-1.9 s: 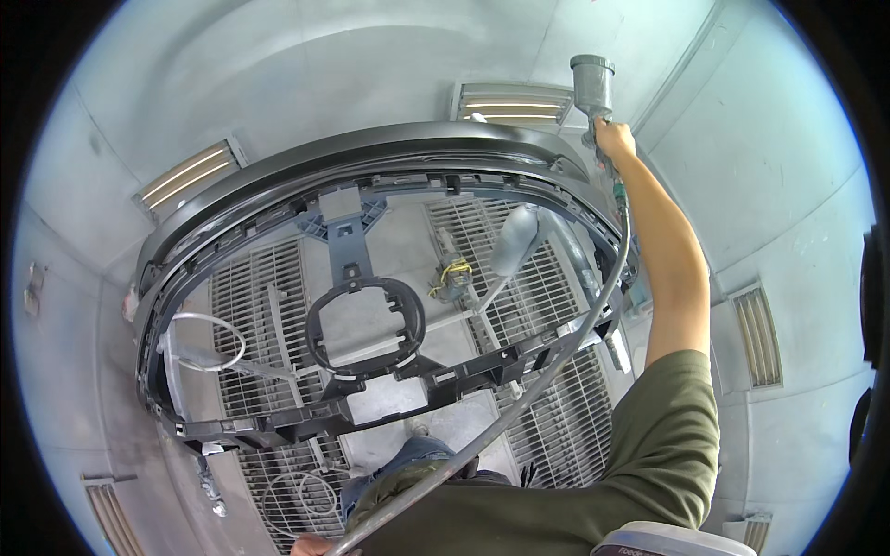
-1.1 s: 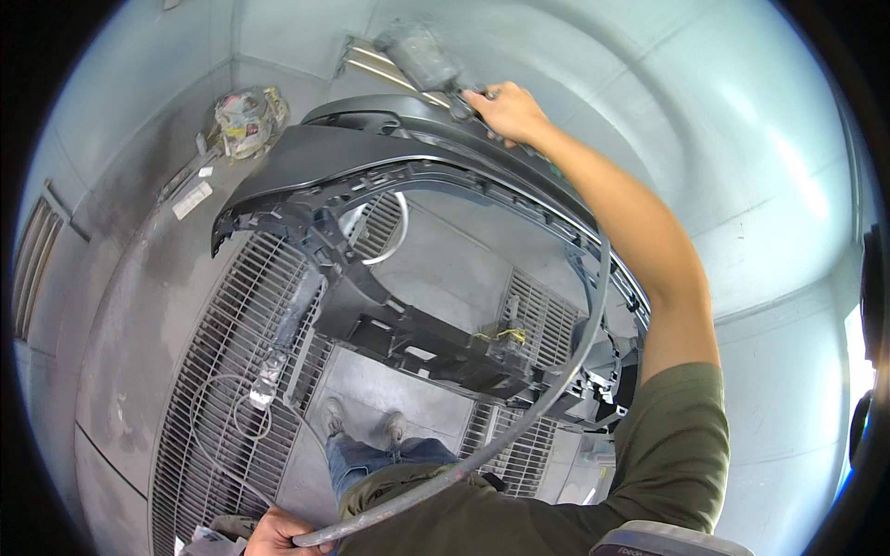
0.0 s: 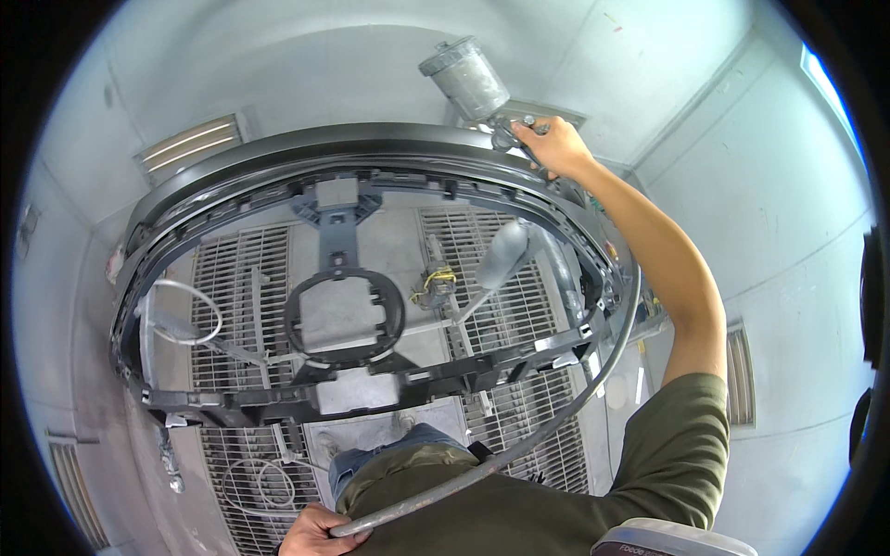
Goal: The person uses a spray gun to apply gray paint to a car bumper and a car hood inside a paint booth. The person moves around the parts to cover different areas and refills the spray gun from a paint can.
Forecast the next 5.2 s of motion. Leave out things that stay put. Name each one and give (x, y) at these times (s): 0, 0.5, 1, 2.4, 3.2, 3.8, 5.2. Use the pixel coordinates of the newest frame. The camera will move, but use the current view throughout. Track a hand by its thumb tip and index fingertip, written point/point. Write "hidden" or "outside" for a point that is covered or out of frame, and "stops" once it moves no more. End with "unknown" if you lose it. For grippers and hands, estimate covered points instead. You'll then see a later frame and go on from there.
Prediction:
gray spray gun with paint cup: (494, 117) (596, 153) (392, 91) (402, 111) (665, 258) (606, 183) (159, 169)
gray air hose: (567, 414) (586, 433) (459, 472) (480, 440) (493, 479) (480, 451) (386, 428)
left hand: (369, 535)/(349, 545) (359, 524)/(351, 533) (267, 547)/(267, 551) (301, 540)/(299, 542) (294, 501)/(287, 503) (297, 534)/(291, 536) (297, 537)/(298, 544)
right hand: (511, 126)/(525, 140) (604, 162)/(613, 183) (401, 88)/(429, 120) (418, 121)/(428, 145) (666, 271)/(654, 290) (604, 195)/(601, 219) (163, 189)/(201, 193)

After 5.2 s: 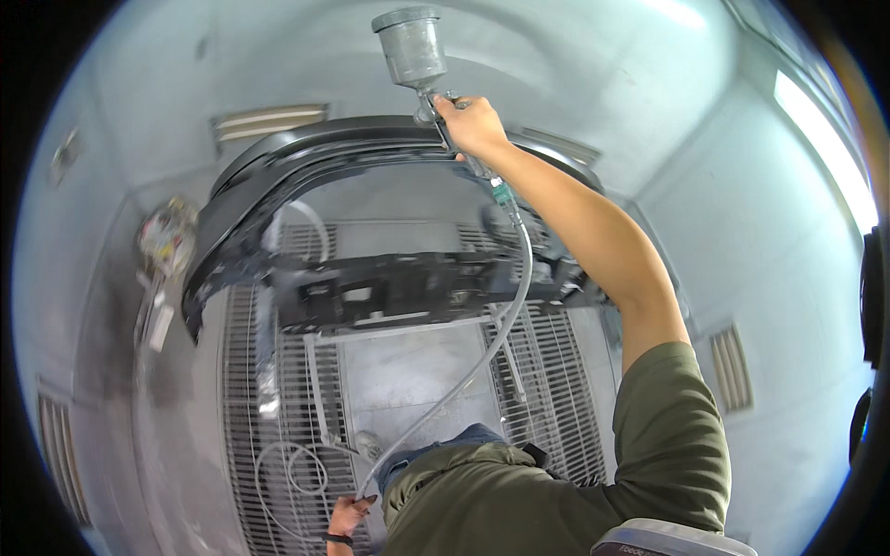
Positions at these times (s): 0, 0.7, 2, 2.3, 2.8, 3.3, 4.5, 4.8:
gray spray gun with paint cup: (424, 90) (739, 300) (618, 163) (628, 186) (624, 198) (613, 170) (634, 192) (645, 190)
gray air hose: (478, 367) (606, 441) (631, 308) (639, 314) (642, 323) (635, 308) (665, 303) (672, 299)
left hand: (373, 497)/(371, 507) (509, 445)/(488, 454) (648, 399)/(656, 410) (642, 397)/(649, 407) (636, 396)/(644, 406) (640, 386)/(648, 397) (649, 362)/(650, 377) (645, 354)/(646, 368)
right hand: (438, 102)/(443, 121) (750, 313)/(731, 308) (625, 163)/(617, 177) (635, 187)/(627, 199) (629, 199)/(626, 213) (625, 172)/(614, 184) (645, 189)/(637, 199) (658, 187)/(648, 196)

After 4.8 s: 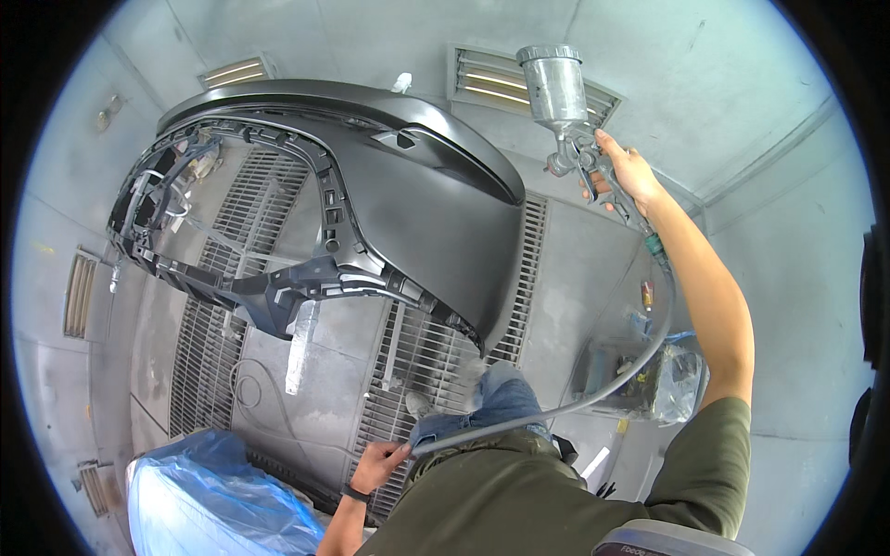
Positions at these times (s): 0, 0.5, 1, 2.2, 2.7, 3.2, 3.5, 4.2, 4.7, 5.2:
gray spray gun with paint cup: (567, 135) (535, 133) (405, 62) (319, 135) (412, 64) (394, 203) (445, 115) (454, 275) (520, 121) (475, 324)
gray air hose: (590, 400) (611, 348) (532, 332) (576, 289) (584, 274) (604, 324) (605, 322) (586, 395) (598, 346) (562, 421)
left hand: (408, 447)/(400, 464) (474, 450)/(473, 471) (501, 472)/(512, 486) (496, 452)/(506, 466) (505, 440)/(516, 456) (490, 453)/(500, 468) (499, 449)/(507, 464) (469, 468)/(475, 486) (498, 463)/(501, 479) (445, 483)/(444, 499)
right hand: (598, 129)/(593, 156) (557, 124)/(550, 154) (422, 53)/(426, 95) (343, 100)/(364, 136) (429, 51)/(441, 83) (437, 162)/(436, 193) (477, 100)/(479, 137) (497, 266)/(480, 266) (543, 125)/(542, 151) (525, 308)/(513, 304)

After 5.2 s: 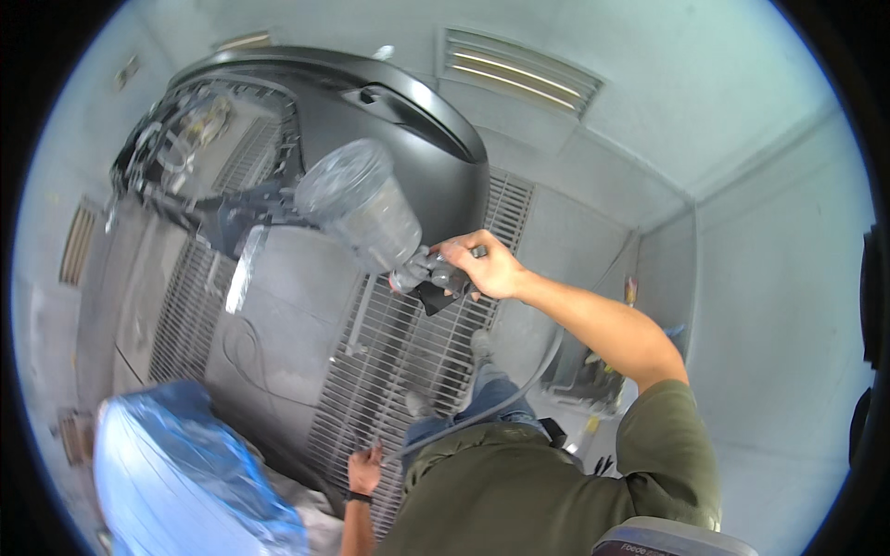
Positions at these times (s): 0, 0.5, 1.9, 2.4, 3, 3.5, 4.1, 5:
gray spray gun with paint cup: (398, 256) (510, 102) (514, 194) (457, 298) (538, 152) (480, 350) (526, 214) (452, 358)
gray air hose: (512, 398) (514, 342) (488, 396) (462, 449) (485, 344) (448, 458) (487, 393) (458, 442)
left hand: (380, 444)/(378, 463) (404, 444)/(404, 433) (387, 449)/(382, 454) (371, 466)/(368, 466) (415, 409)/(411, 431) (375, 459)/(365, 472) (415, 433)/(413, 436) (389, 443)/(379, 453)
right hand: (445, 242)/(443, 244) (532, 111)/(524, 134) (537, 210)/(528, 221) (490, 319)/(481, 316) (549, 163)/(545, 173) (500, 372)/(494, 357) (547, 230)/(536, 233) (483, 370)/(476, 355)

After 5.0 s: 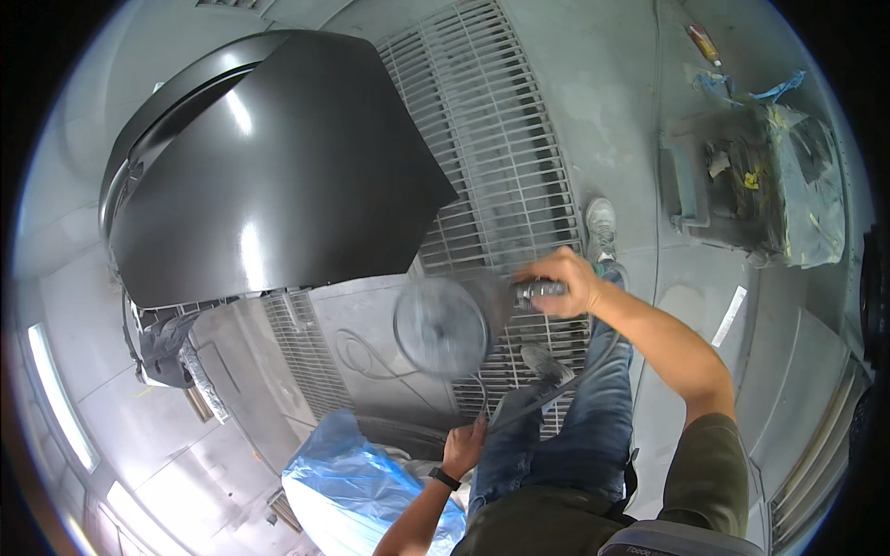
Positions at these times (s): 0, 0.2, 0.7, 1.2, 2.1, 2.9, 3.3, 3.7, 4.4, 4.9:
gray spray gun with paint cup: (478, 309) (479, 123) (435, 3) (523, 173) (455, 69) (539, 175) (540, 257) (489, 288) (514, 293) (490, 312)
gray air hose: (578, 378) (590, 338) (564, 230) (580, 359) (555, 280) (558, 361) (460, 405) (438, 406) (455, 414) (426, 438)
left hand: (483, 424)/(481, 436) (493, 407)/(493, 433) (501, 365)/(510, 388) (469, 399)/(472, 427) (503, 386)/(503, 397) (431, 377)/(433, 399) (361, 415)/(366, 439) (357, 424)/(360, 446) (349, 421)/(352, 432) (338, 429)/(350, 442)
right hand: (537, 301)/(520, 277) (532, 135)/(522, 139) outside/(465, 14) (568, 185)/(552, 192) (488, 66)/(469, 84) (572, 180)/(558, 191) (557, 279)/(535, 259) (503, 309)/(473, 293) (507, 337)/(493, 311) (483, 338)/(478, 329)

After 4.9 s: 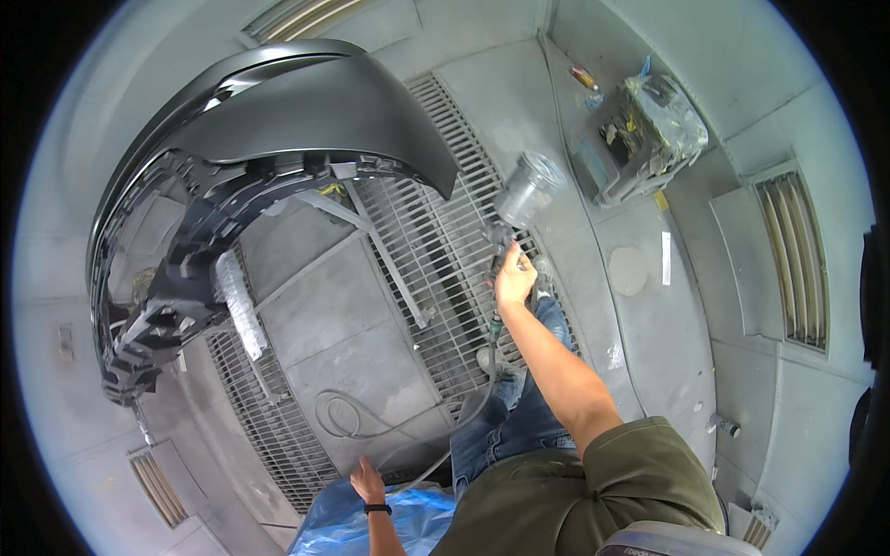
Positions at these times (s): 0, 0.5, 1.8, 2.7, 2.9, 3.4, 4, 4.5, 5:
gray spray gun with paint cup: (512, 222) (303, 136) (354, 111) (80, 219) (42, 269) hidden hidden (99, 487) (96, 493)
gray air hose: (462, 434) (466, 375) (529, 369) (269, 238) (245, 268) (212, 349) (247, 394) (246, 426) (213, 424)
left hand: (360, 454)/(375, 471) (407, 456)/(393, 446) (403, 428)/(417, 436) (311, 422)/(345, 432) (297, 458)/(329, 465) (292, 500)/(318, 500) (332, 512)/(351, 512) (300, 518)/(313, 514) (293, 478)/(311, 475)
right hand: (513, 240)/(502, 249) (319, 179)/(321, 171) (394, 139)/(407, 133) (79, 208)/(93, 178) (38, 266)/(54, 239) unknown

